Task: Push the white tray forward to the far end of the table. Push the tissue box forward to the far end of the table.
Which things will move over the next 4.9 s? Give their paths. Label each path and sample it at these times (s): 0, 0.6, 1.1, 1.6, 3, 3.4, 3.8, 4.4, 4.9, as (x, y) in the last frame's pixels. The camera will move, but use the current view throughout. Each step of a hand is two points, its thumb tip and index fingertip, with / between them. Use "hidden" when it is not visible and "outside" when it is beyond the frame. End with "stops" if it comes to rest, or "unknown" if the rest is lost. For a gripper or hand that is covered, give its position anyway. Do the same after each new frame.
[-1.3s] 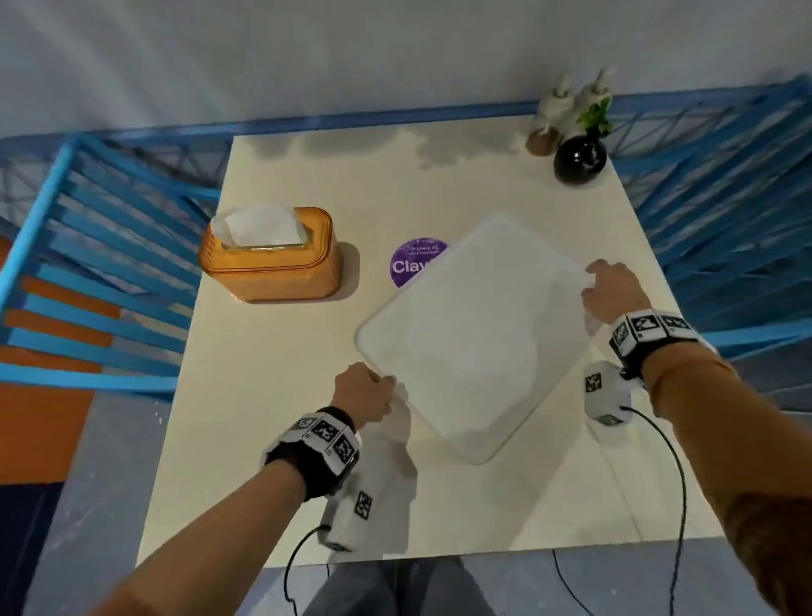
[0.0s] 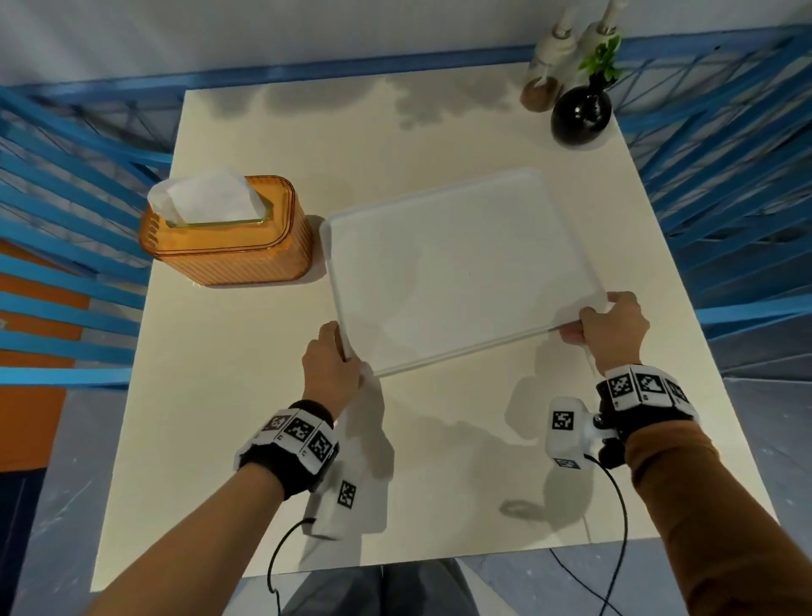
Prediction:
white rectangular tray: (457, 269) (448, 204) (434, 154) (424, 124) (406, 117) stops
orange tissue box: (227, 232) (227, 232) (227, 232) (227, 232) (227, 232) (227, 232) (211, 224) (212, 143) (222, 90)
left hand: (354, 364)/(345, 333) (343, 275)/(338, 262) (336, 221)/(327, 208) (323, 177)/(315, 170) (239, 36)/outside (106, 251)/(89, 224) (173, 246)/(130, 225) (177, 153)/(145, 136) (184, 93)/(163, 80)
right hand: (584, 313)/(602, 297) (560, 253)/(578, 241) (541, 201)/(558, 191) (514, 171)/(533, 164) (361, 101)/(356, 92) (288, 231)/(294, 196) (245, 245)/(269, 195) (245, 153)/(259, 123) (259, 94)/(271, 73)

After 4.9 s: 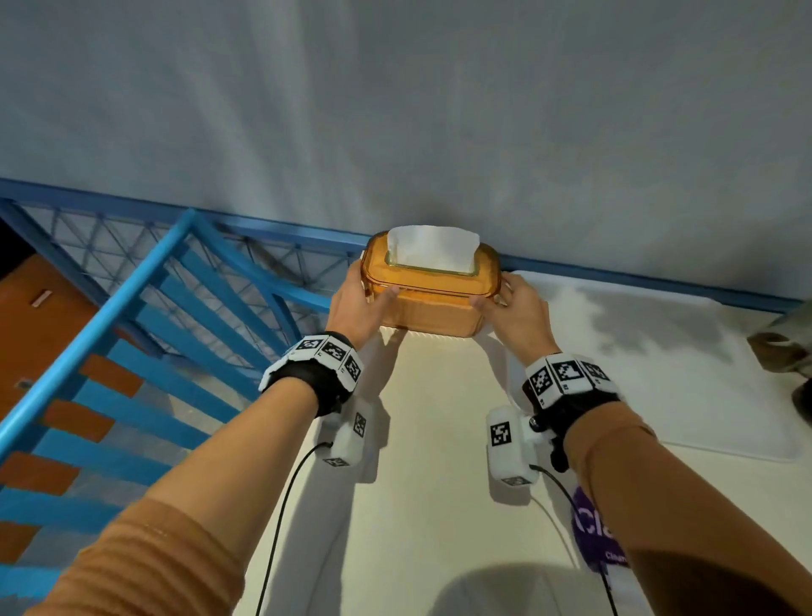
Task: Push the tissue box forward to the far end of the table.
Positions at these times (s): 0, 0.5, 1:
left hand: (399, 284)/(374, 260) (404, 265)/(382, 251) (402, 270)/(375, 251)
right hand: (475, 299)/(488, 277) (470, 279)/(484, 259) (482, 286)/(494, 264)

